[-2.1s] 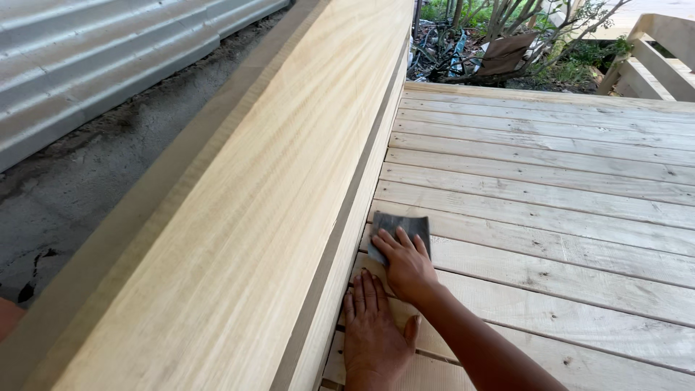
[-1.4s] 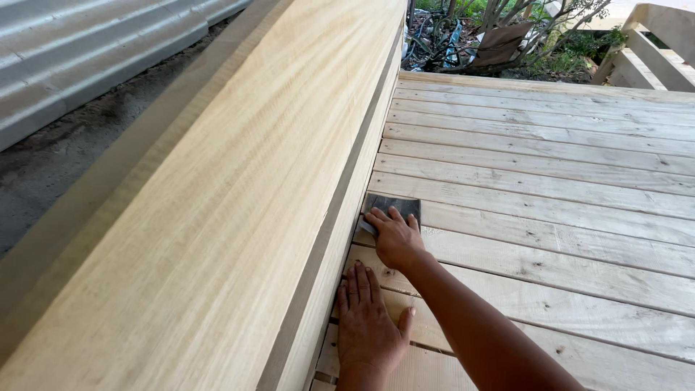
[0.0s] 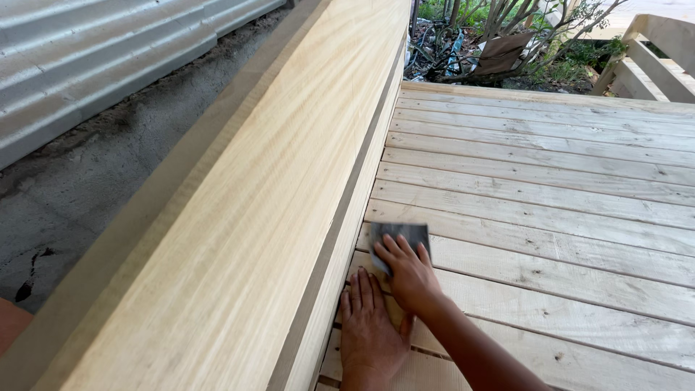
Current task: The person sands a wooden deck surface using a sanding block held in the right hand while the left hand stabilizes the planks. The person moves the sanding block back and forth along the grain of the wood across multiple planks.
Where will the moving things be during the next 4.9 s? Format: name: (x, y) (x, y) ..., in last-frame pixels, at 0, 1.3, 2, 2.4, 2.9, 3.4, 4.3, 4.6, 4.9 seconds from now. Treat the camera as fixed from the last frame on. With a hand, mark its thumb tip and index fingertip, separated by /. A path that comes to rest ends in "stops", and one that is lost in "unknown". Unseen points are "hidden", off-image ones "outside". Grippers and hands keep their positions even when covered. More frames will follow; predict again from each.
dark gray folded sandpaper: (399, 245) (436, 240) (487, 238) (430, 228) (437, 236) (437, 250) (425, 246) (422, 234) (419, 231)
right hand: (391, 274)/(379, 244) (425, 262)/(419, 238) (478, 252)/(468, 231) (413, 249)/(408, 225) (430, 259)/(420, 234) (431, 274)/(419, 245) (421, 269)/(409, 243) (414, 255)/(405, 234) (411, 250)/(402, 230)

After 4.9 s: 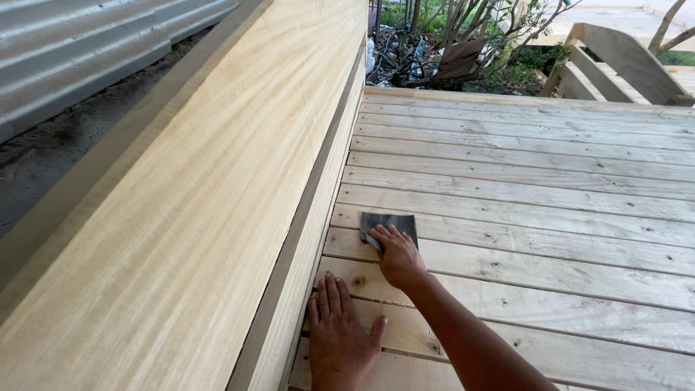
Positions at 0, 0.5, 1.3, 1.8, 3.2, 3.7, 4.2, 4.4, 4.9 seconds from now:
dark gray folded sandpaper: (388, 232) (376, 232) (455, 264) (441, 265) (439, 295) (436, 306) (637, 298) (530, 269) (599, 275)
left hand: (384, 314)/(333, 279) (381, 315)/(332, 281) (374, 316)/(326, 278) (371, 315)/(325, 277) (388, 297)/(357, 267) (384, 298)/(357, 267) stops
right hand: (382, 251)/(372, 232) (368, 248)/(358, 225) (449, 286)/(439, 259) (443, 286)/(429, 263) (432, 330)/(422, 295) (432, 349)/(414, 302) (603, 302)/(609, 283) (499, 282)/(507, 258) (565, 279)/(573, 261)

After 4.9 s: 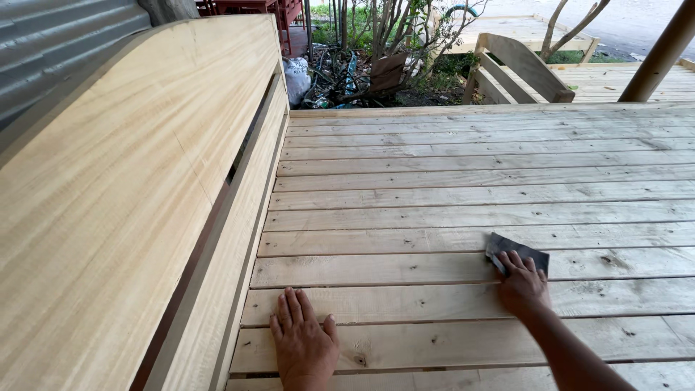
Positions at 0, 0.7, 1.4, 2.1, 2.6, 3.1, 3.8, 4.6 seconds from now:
dark gray folded sandpaper: (517, 256) (501, 251) (548, 259) (511, 263) (319, 289) (510, 286) (499, 279) (369, 302)
left hand: (328, 315)/(295, 290) (331, 315)/(296, 290) (334, 316)/(297, 290) (314, 320)/(279, 298) (300, 330)/(268, 310) (299, 339)/(262, 319) (290, 340)/(262, 318) (292, 341)/(265, 320)
right hand: (491, 265)/(496, 247) (475, 254)/(475, 242) (520, 263)/(522, 243) (495, 276)/(494, 253) (324, 314)/(307, 291) (497, 308)/(495, 286) (489, 300)/(483, 270) (377, 340)/(357, 301)

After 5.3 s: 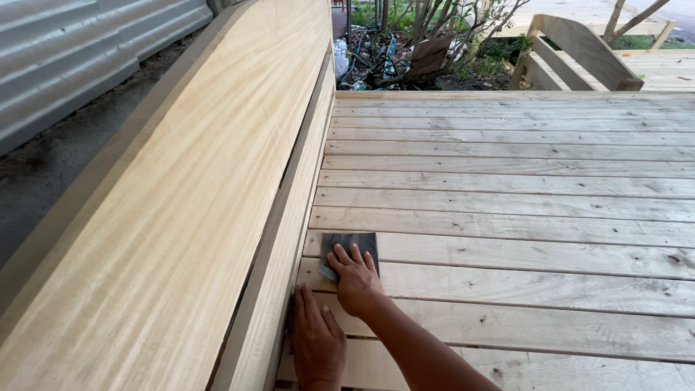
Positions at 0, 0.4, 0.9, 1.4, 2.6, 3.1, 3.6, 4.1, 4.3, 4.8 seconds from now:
dark gray folded sandpaper: (349, 255) (335, 262) (330, 256) (327, 259) (326, 276) (516, 276) (407, 269) (406, 260) (396, 266) (441, 276)
left hand: (323, 304)/(302, 285) (325, 303)/(298, 285) (322, 308)/(292, 286) (322, 307)/(292, 286) (334, 304)/(289, 285) (335, 301)/(294, 280) (333, 306)/(311, 281) stops
right hand: (345, 283)/(330, 254) (322, 300)/(317, 260) (307, 287)/(312, 253) (309, 286)/(306, 255) (309, 309)/(306, 273) (492, 292)/(493, 267) (407, 297)/(396, 272) (396, 288)/(384, 261) (393, 288)/(382, 265) (430, 293)/(420, 266)

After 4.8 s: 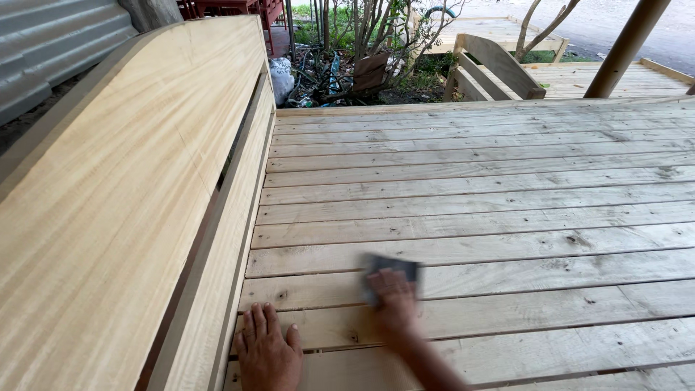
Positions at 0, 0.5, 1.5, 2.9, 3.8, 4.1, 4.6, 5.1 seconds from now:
dark gray folded sandpaper: (391, 279) (521, 283) (360, 298) (349, 295) (319, 313) (307, 325) (289, 320) (290, 321)
left hand: (291, 326)/(262, 305) (291, 325)/(262, 305) (285, 326)/(263, 304) (282, 327)/(267, 304) (289, 355)/(262, 336) (279, 354)/(265, 337) (276, 360)/(253, 336) (280, 361)/(249, 337)
right hand: (383, 298)/(371, 273) (491, 291)/(493, 274) (358, 329)/(350, 306) (351, 339)/(331, 301) (320, 346)/(301, 317) (308, 358)/(287, 324) (275, 364)/(262, 321) (274, 364)/(268, 327)

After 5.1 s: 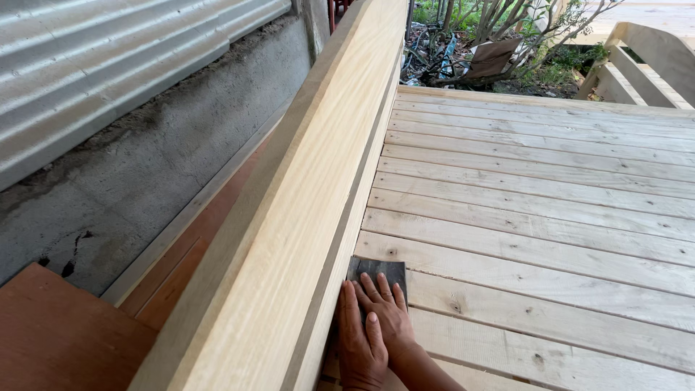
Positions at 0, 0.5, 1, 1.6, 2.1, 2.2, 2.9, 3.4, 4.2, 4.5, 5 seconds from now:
dark gray folded sandpaper: (376, 283) (382, 290) (419, 305) (449, 292) (467, 291) (460, 267) (461, 297) (447, 293) (507, 281) (551, 335) (529, 331)
left hand: (369, 312)/(346, 284) (370, 308)/(347, 280) (379, 310)/(362, 283) (387, 314)/(365, 287) (390, 311)/(363, 280) (409, 314)/(380, 282) (423, 318)/(403, 286) (418, 313)/(400, 285) (448, 319)/(427, 280) (457, 323)/(428, 280) (451, 323)/(425, 281)
right hand: (356, 315)/(356, 282) (371, 322)/(365, 287) (415, 338)/(397, 302) (439, 316)/(429, 285) (454, 315)/(446, 286) (445, 291)/(437, 265) (454, 332)/(438, 297) (435, 320)/(422, 290) (492, 304)/(482, 277) (538, 366)/(526, 330) (514, 363)/(500, 325)

